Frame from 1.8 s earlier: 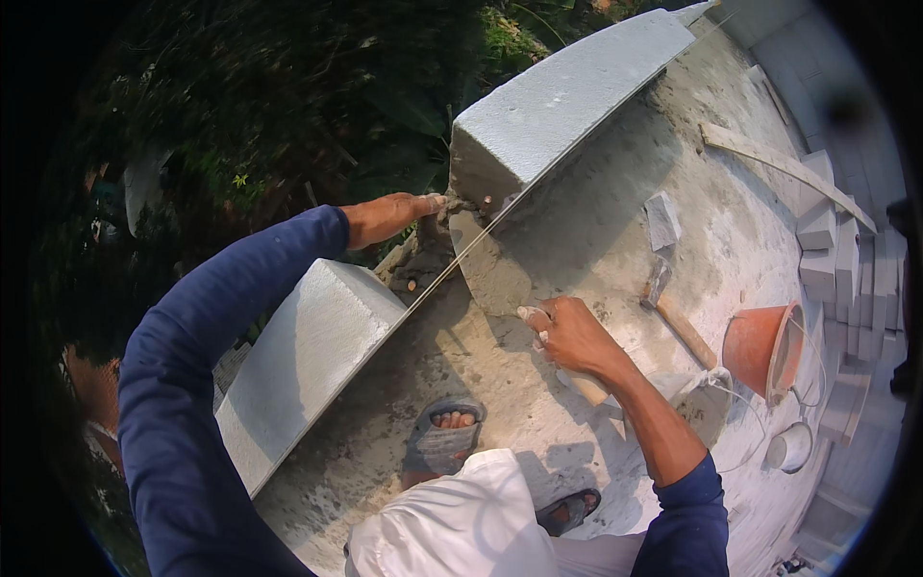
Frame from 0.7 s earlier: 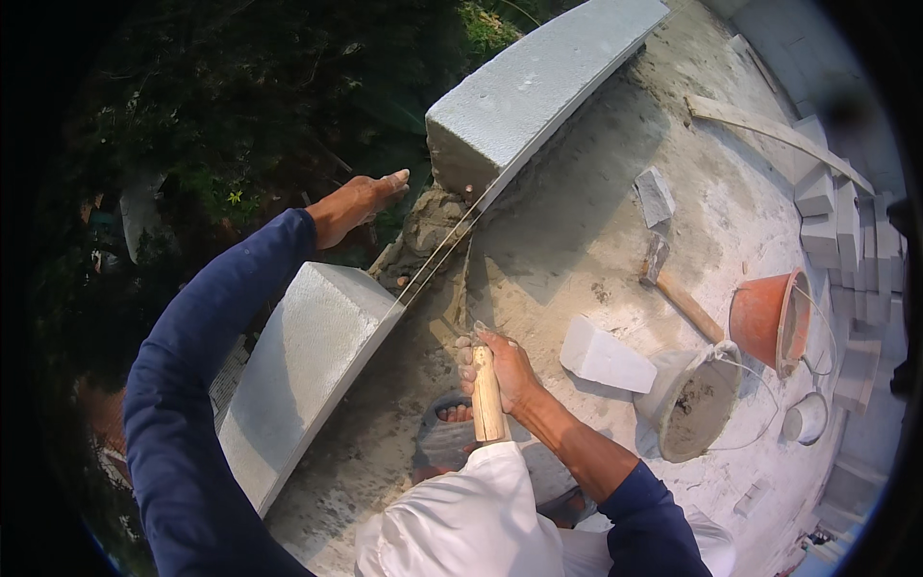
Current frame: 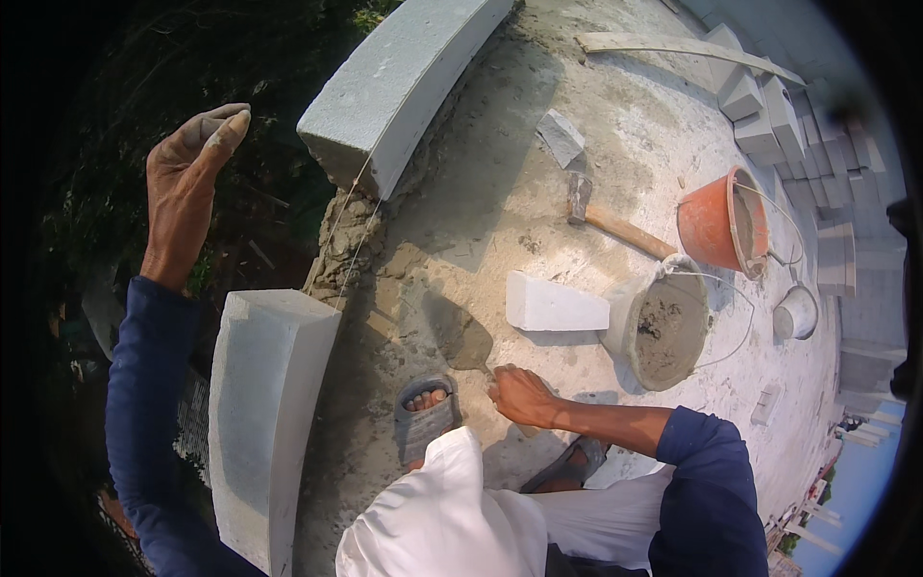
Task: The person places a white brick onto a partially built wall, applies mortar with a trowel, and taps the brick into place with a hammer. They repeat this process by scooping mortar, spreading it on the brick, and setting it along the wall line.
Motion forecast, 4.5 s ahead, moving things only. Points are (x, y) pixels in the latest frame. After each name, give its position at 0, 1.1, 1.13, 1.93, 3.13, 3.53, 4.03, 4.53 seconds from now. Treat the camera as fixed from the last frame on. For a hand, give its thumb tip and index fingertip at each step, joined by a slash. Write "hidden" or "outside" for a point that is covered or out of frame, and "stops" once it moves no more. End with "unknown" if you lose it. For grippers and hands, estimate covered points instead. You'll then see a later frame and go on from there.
steel trowel with wooden handle: (479, 361) (492, 380) (492, 380) (752, 355) (741, 357) (708, 353) (679, 390) (704, 369)
small broken white brick: (555, 304) (453, 325) (450, 324) (523, 340) (625, 295) (637, 269) (605, 277) (570, 327)
left hand: (237, 124)/(244, 119) (401, 302)/(452, 276) (391, 303)/(447, 276) (495, 305)/(532, 301) (619, 281)/(625, 263) (628, 258)/(639, 239) (600, 256)/(613, 245) (575, 286)/(591, 302)
right hand: (490, 391)/(501, 379) (530, 373)/(543, 344) (522, 390)/(534, 363) (748, 385)/(753, 388) (727, 417)/(712, 414) (678, 410)/(696, 384) (686, 423)/(676, 426) (731, 380)/(728, 367)

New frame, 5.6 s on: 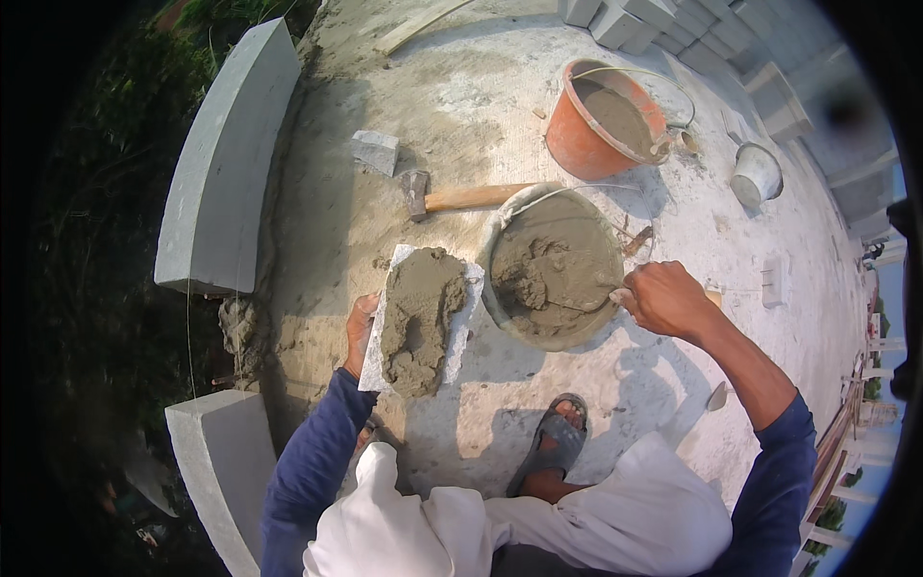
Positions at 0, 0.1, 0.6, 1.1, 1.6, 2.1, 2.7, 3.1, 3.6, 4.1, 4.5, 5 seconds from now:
steel trowel with wooden handle: (594, 293) (596, 289) (591, 302) (603, 253) (566, 320) (582, 292) (591, 325) (559, 375) (529, 284) (618, 291) (614, 290) hidden
small broken white brick: (421, 320) (420, 316) (421, 312) (429, 273) (422, 259) (427, 304) (438, 300) (432, 298) (449, 279) (393, 289) (345, 329) (313, 353)
left hand: (371, 295)/(428, 279) (368, 292)/(432, 275) (371, 289)/(432, 272) (366, 257)/(438, 234) (368, 251)/(432, 221) (382, 281)/(435, 272) (395, 276)/(439, 271) (379, 277)/(428, 269) (390, 268)/(461, 242) (344, 280)/(414, 252) (273, 327)/(328, 297) (263, 335)/(323, 311)
right hand: (627, 300)/(645, 299) (625, 296)/(642, 296) (627, 304)/(633, 298) (637, 334)/(637, 306) (574, 373)/(588, 355) (637, 304)/(645, 293) (642, 328)/(643, 352) (610, 386)/(610, 394) (536, 323)/(567, 316) (616, 337)/(640, 324) (618, 308)/(634, 291) (342, 294)/(313, 246)

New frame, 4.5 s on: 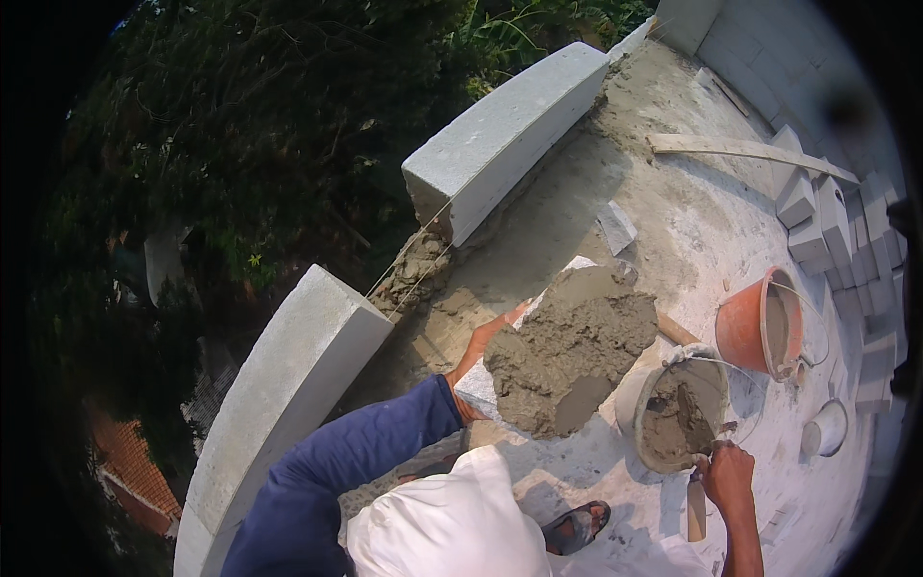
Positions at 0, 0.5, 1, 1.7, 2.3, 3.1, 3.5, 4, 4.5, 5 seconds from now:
steel trowel with wooden handle: (698, 450) hidden hidden (601, 472) stops
small broken white brick: (555, 351) (519, 347) (506, 308) (382, 202) (369, 225) (402, 237) (404, 243) stops
left hand: (499, 301)/(557, 317) (484, 299)/(554, 326) (427, 290)/(465, 297) (369, 256)/(250, 144) (370, 240)/(332, 176) (408, 249)/(375, 200) (416, 253)/(380, 209) (420, 254)/(382, 205) (398, 235)/(387, 224) (400, 240)/(389, 228)
right hand: (698, 463)/(714, 459) (608, 336)/(562, 269) (577, 330)/(552, 269) (482, 238)/(450, 183) (520, 285)/(520, 276) (467, 297)/(460, 293) (427, 291)/(442, 279) (419, 296)/(442, 273) (421, 296)/(444, 273) (427, 295)/(447, 268)

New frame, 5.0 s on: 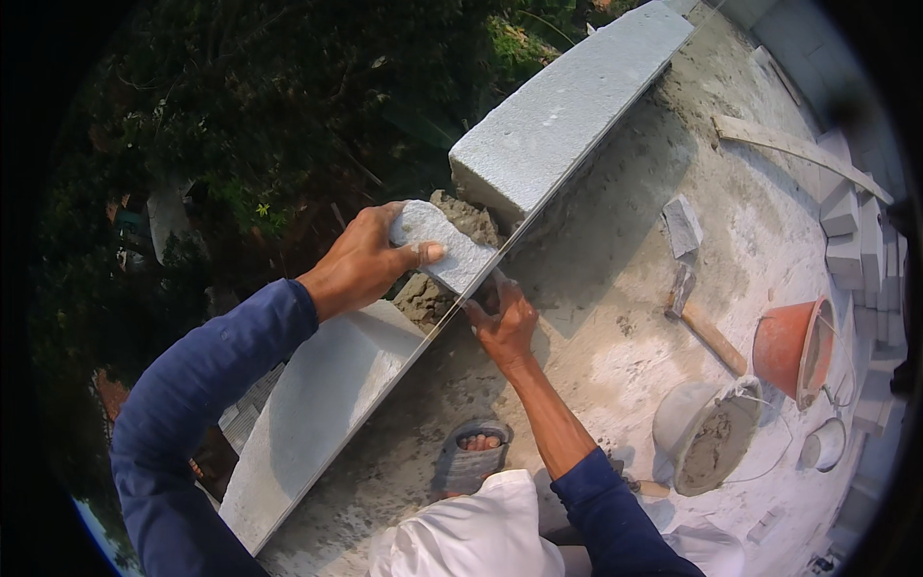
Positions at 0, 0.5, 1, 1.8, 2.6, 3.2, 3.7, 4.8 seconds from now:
small broken white brick: (444, 247) (445, 248) (450, 249) (470, 248) (478, 268) (480, 270) (468, 271) (445, 245)
left hand: (446, 256)/(425, 226) (445, 256)/(420, 221) (445, 256)/(423, 222) (453, 259)/(428, 222) (423, 284)/(409, 247) (403, 266)/(397, 233) (422, 268)/(419, 224) (434, 261)/(414, 236)
right hand: (468, 298)/(494, 268) (466, 299)/(494, 271) (468, 299)/(493, 269) (476, 303)/(498, 276) (477, 326)/(495, 296) (485, 331)/(500, 301) (480, 342)/(495, 299) (573, 438)/(584, 424)

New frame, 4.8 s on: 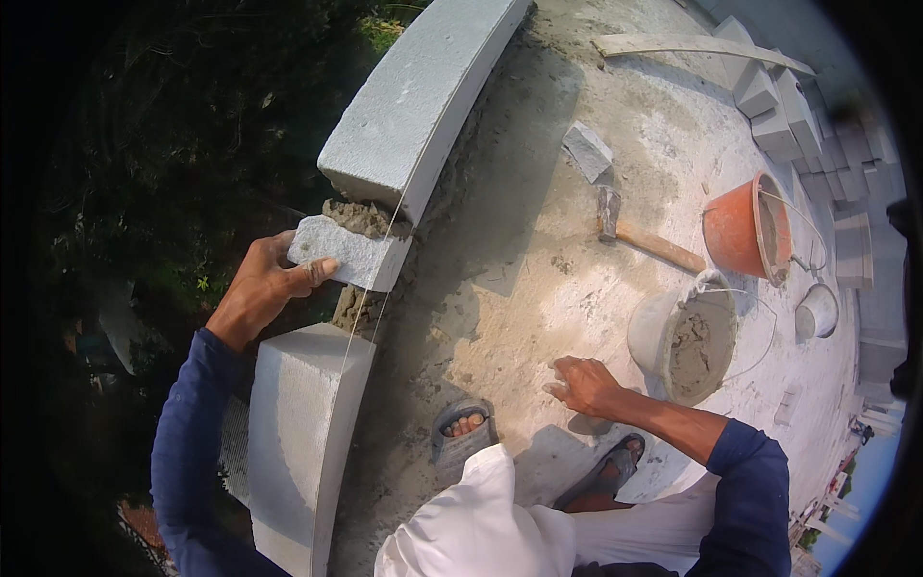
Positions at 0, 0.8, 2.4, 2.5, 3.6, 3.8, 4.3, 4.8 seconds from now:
steel trowel with wooden handle: (594, 420) (616, 418) (758, 364) (750, 373) (718, 389) (714, 389) (690, 363) (435, 329)
left hand: (339, 270)/(322, 254) (174, 156)/(178, 110) (227, 203)/(233, 154) (214, 195)/(223, 151) (296, 208)/(293, 185) (316, 215)/(326, 183) (329, 225)/(347, 179) (331, 223)/(346, 179)
right hand: (553, 390)/(559, 372) (630, 439)/(635, 417) (758, 381)/(763, 382) (755, 381)/(760, 380) (741, 380)/(744, 395) (736, 385)/(734, 398) (727, 368)/(709, 377) (546, 325)/(557, 278)

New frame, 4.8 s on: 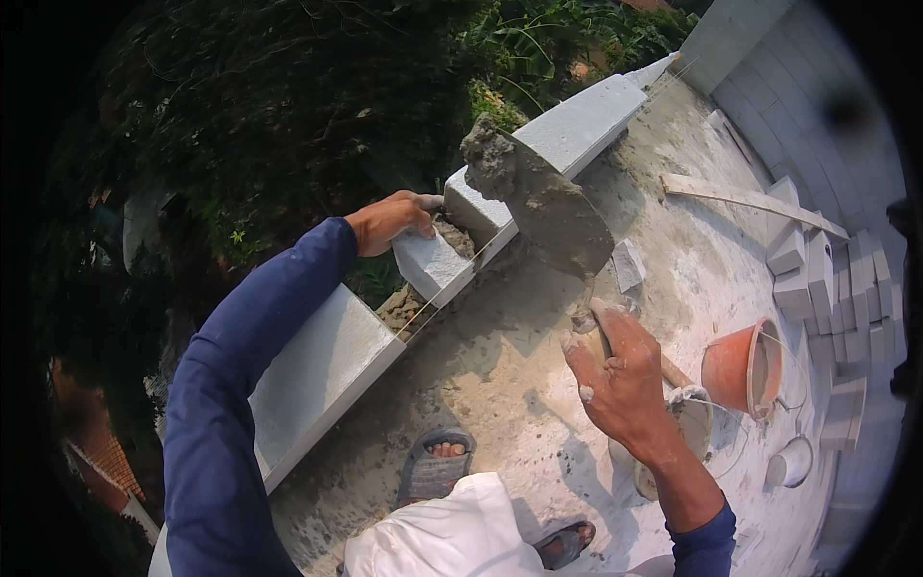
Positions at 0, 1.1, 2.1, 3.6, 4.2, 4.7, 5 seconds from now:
steel trowel with wooden handle: (570, 252) (537, 312) (470, 349) (465, 319) (470, 328) (488, 296) (480, 298)
left hand: (429, 230)/(448, 206) (417, 231)/(446, 207) (466, 233)/(446, 220) (426, 244)/(413, 215) stops
right hand: (573, 348)/(588, 321) (522, 364)/(536, 356) (459, 369)/(452, 381) (474, 326)/(455, 334) (477, 334)/(464, 346) (494, 300)/(483, 308) (483, 311)/(469, 320)

